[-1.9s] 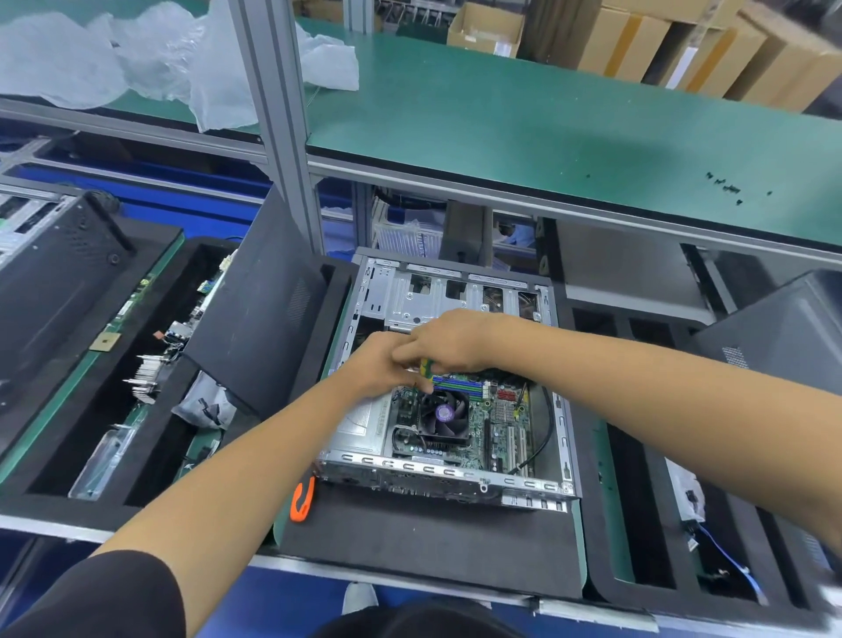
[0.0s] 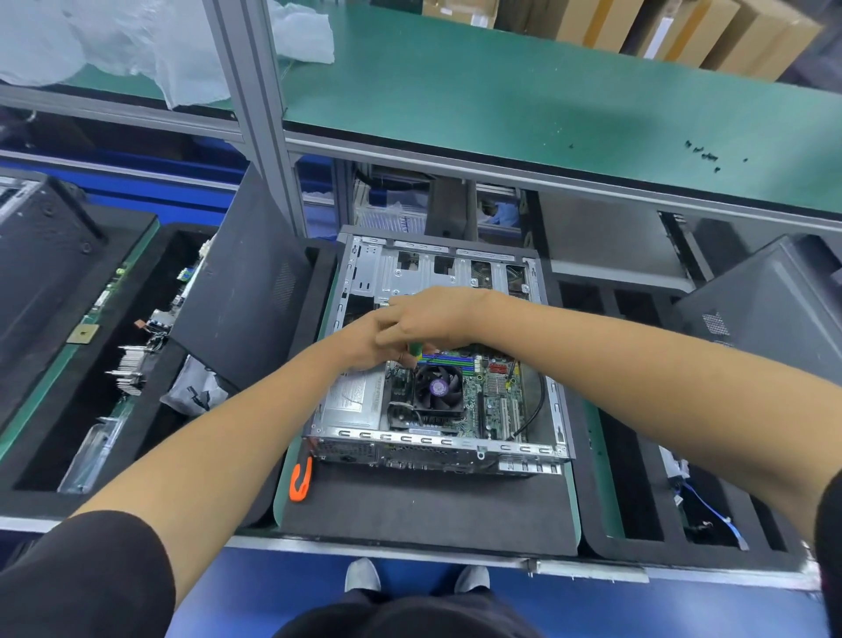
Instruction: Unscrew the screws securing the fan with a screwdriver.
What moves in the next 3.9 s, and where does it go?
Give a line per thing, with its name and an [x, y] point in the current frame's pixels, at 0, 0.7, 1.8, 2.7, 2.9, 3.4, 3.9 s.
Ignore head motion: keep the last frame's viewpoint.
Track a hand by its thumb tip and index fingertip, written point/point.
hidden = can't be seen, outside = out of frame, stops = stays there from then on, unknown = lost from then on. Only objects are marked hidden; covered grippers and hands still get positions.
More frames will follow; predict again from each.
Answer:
green and yellow screwdriver: [416, 349] [418, 345] [422, 336] [415, 349] [412, 335] [417, 353] [410, 332]
left hand: [417, 365]/[423, 349] [427, 368]/[420, 347] [402, 349]/[415, 351] [412, 365]/[412, 344] [424, 371]/[413, 343] [417, 365]/[419, 352] [428, 366]/[402, 352]
right hand: [419, 347]/[396, 344] [423, 333]/[403, 340] [426, 340]/[405, 326] [409, 351]/[408, 342] [404, 346]/[399, 321] [419, 337]/[398, 348] [401, 343]/[403, 327]

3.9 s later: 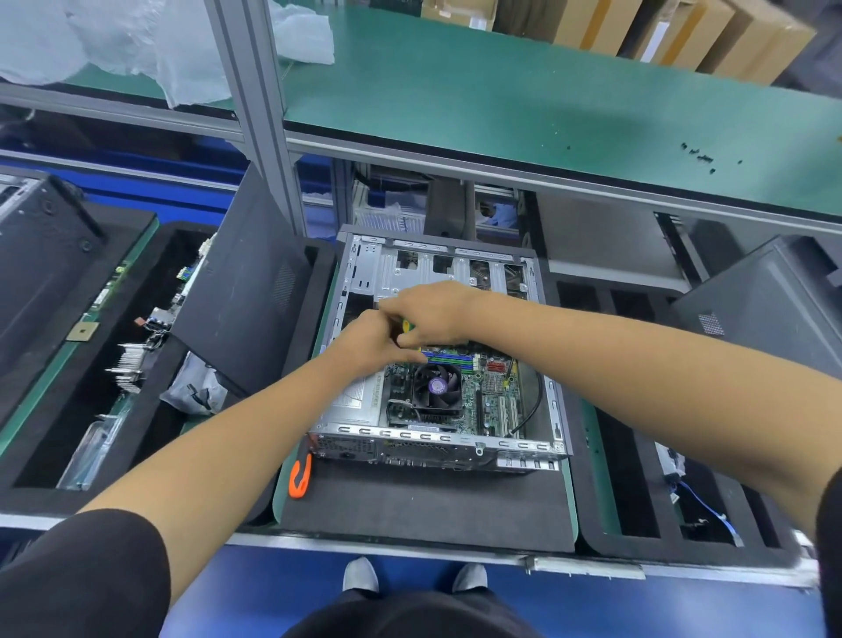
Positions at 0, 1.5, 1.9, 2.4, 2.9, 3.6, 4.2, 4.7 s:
green and yellow screwdriver: [409, 329] [417, 341] [408, 329] [417, 345] [414, 337] [415, 326] [411, 340] [415, 353]
left hand: [427, 363]/[401, 349] [411, 355]/[412, 347] [424, 365]/[409, 343] [428, 367]/[415, 340] [420, 363]/[417, 345] [431, 359]/[407, 344] [424, 377]/[402, 360] [423, 375]/[403, 356]
right hand: [400, 340]/[403, 324] [430, 327]/[402, 328] [403, 336]/[398, 329] [425, 336]/[408, 340] [415, 334]/[402, 330] [410, 330]/[408, 323] [405, 341]/[398, 338] [402, 341]/[374, 346]

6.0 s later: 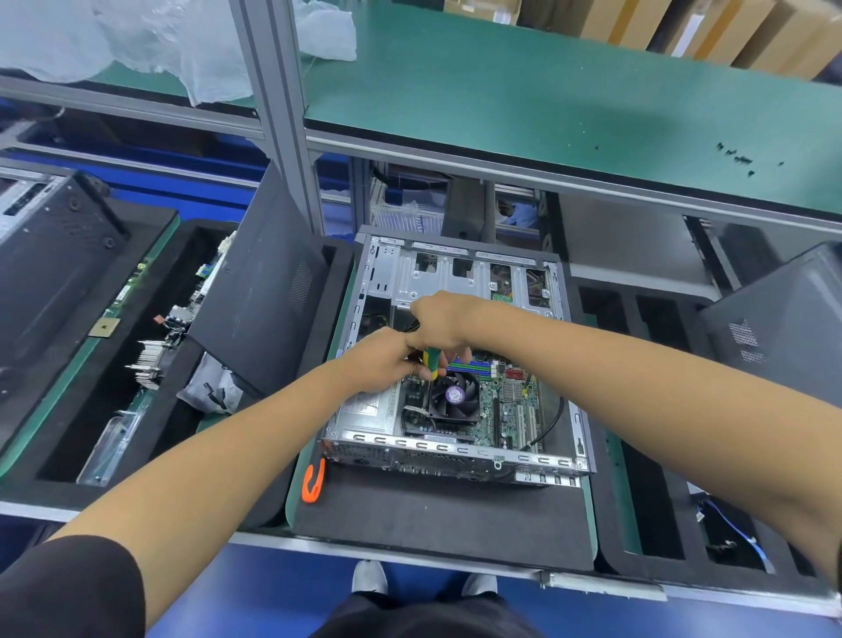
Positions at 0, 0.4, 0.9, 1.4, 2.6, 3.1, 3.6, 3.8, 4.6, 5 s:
green and yellow screwdriver: [432, 359] [432, 365] [427, 388] [428, 382] [434, 389] [433, 365] [434, 373] [432, 383] [430, 394] [420, 370]
left hand: [423, 373]/[442, 367] [431, 382]/[435, 371] [427, 396]/[419, 377] [440, 410]/[428, 381] [425, 396]/[425, 386] [437, 394]/[434, 374] [435, 397]/[432, 373] [422, 393]/[431, 379] [428, 406]/[415, 387] [434, 407]/[425, 367]
right hand: [415, 337]/[434, 342] [415, 347]/[424, 339] [417, 378]/[406, 375] [431, 372]/[414, 364] [433, 363]/[410, 374] [425, 370]/[426, 332] [441, 360]/[414, 353] [440, 358]/[410, 366] [427, 384]/[405, 386] [411, 382]/[418, 351]

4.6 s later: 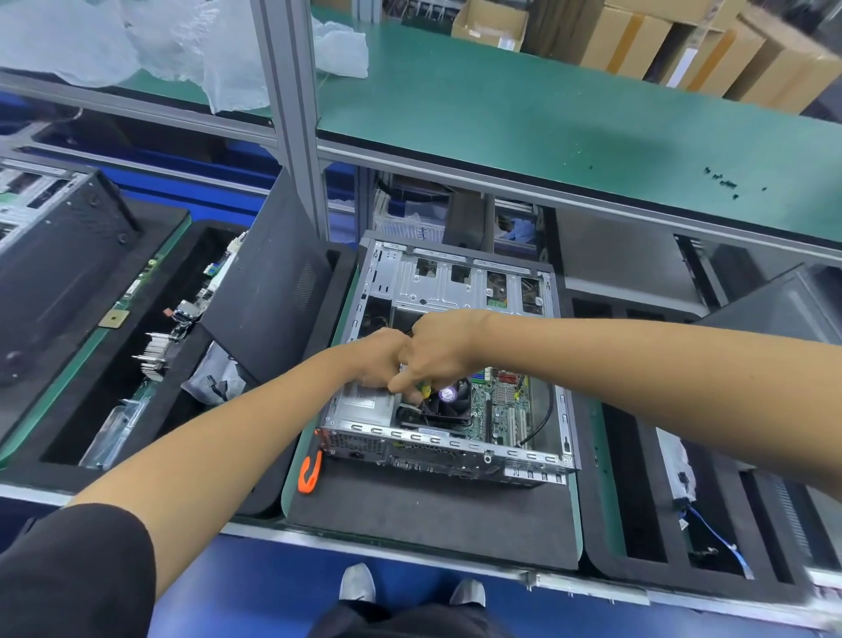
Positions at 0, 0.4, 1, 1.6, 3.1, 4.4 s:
green and yellow screwdriver: [425, 389] [417, 367] [422, 380] [425, 371] [427, 380] [427, 381]
left hand: [423, 401]/[411, 384] [429, 402]/[421, 365] [419, 391]/[427, 367] [428, 403]/[424, 378] stops
right hand: [423, 379]/[402, 380] [408, 377]/[415, 349] [421, 354]/[390, 366] [422, 371]/[412, 348] [412, 377]/[408, 378] [440, 357]/[406, 373]

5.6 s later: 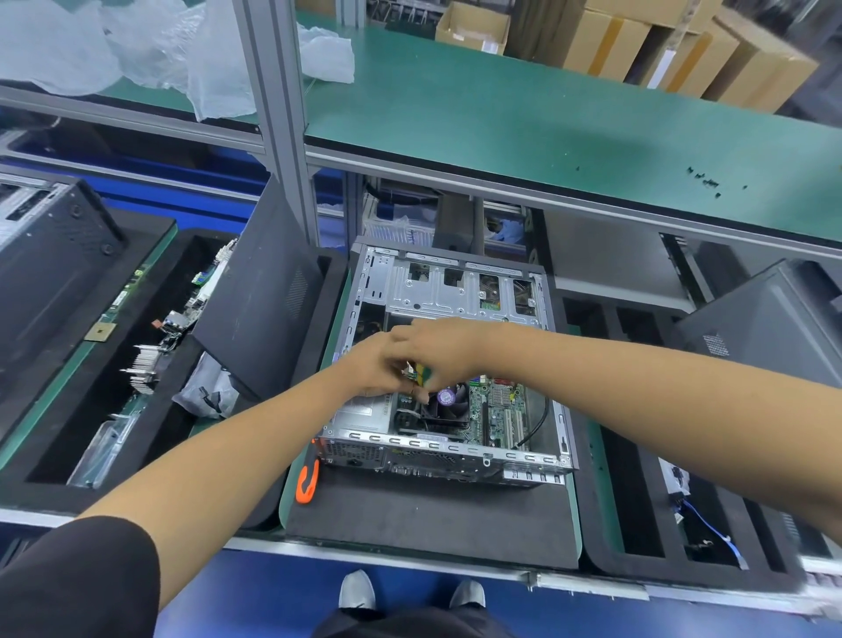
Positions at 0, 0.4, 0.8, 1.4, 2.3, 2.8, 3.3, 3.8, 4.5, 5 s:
left hand: [432, 403]/[427, 372] [430, 403]/[430, 373] [419, 398]/[411, 384] [431, 409]/[422, 380] [433, 401]/[416, 369] [421, 397]/[418, 375] [435, 404]/[413, 381] [410, 395]/[423, 377] [421, 404]/[422, 376] [426, 402]/[427, 369]
right hand: [422, 384]/[402, 366] [419, 370]/[407, 362] [403, 385]/[381, 366] [404, 362]/[406, 354] [408, 370]/[407, 347] [430, 366]/[414, 371] [406, 369]/[409, 357] [415, 374]/[400, 377] [414, 375]/[408, 367] [418, 389]/[397, 370]

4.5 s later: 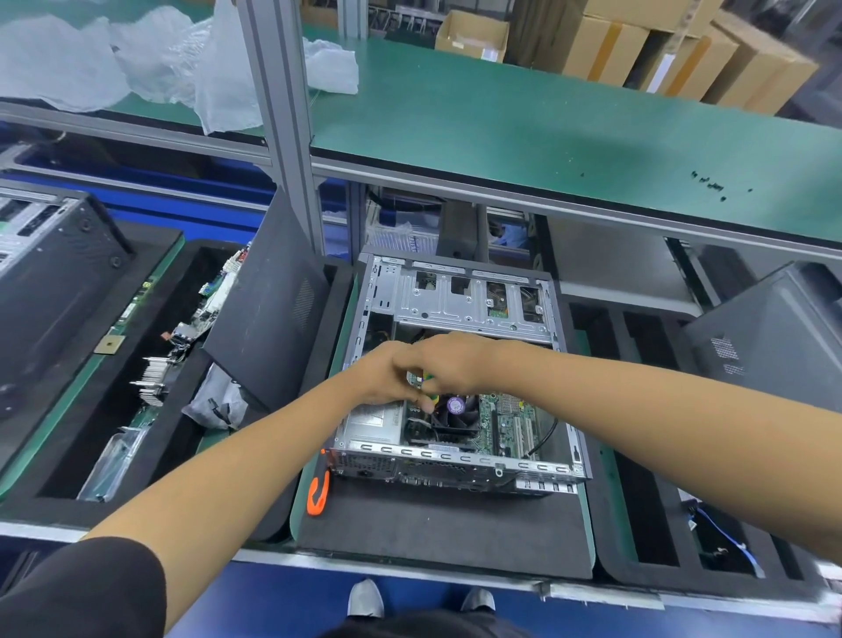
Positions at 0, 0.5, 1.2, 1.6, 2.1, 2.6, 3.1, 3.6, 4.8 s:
right hand: [425, 385]/[419, 377] [429, 399]/[408, 380] [442, 381]/[413, 394] [424, 383]/[421, 369] [447, 380]/[423, 388] [427, 384]/[420, 379] [429, 391]/[415, 372] [432, 379]/[425, 367] [445, 378]/[427, 379]

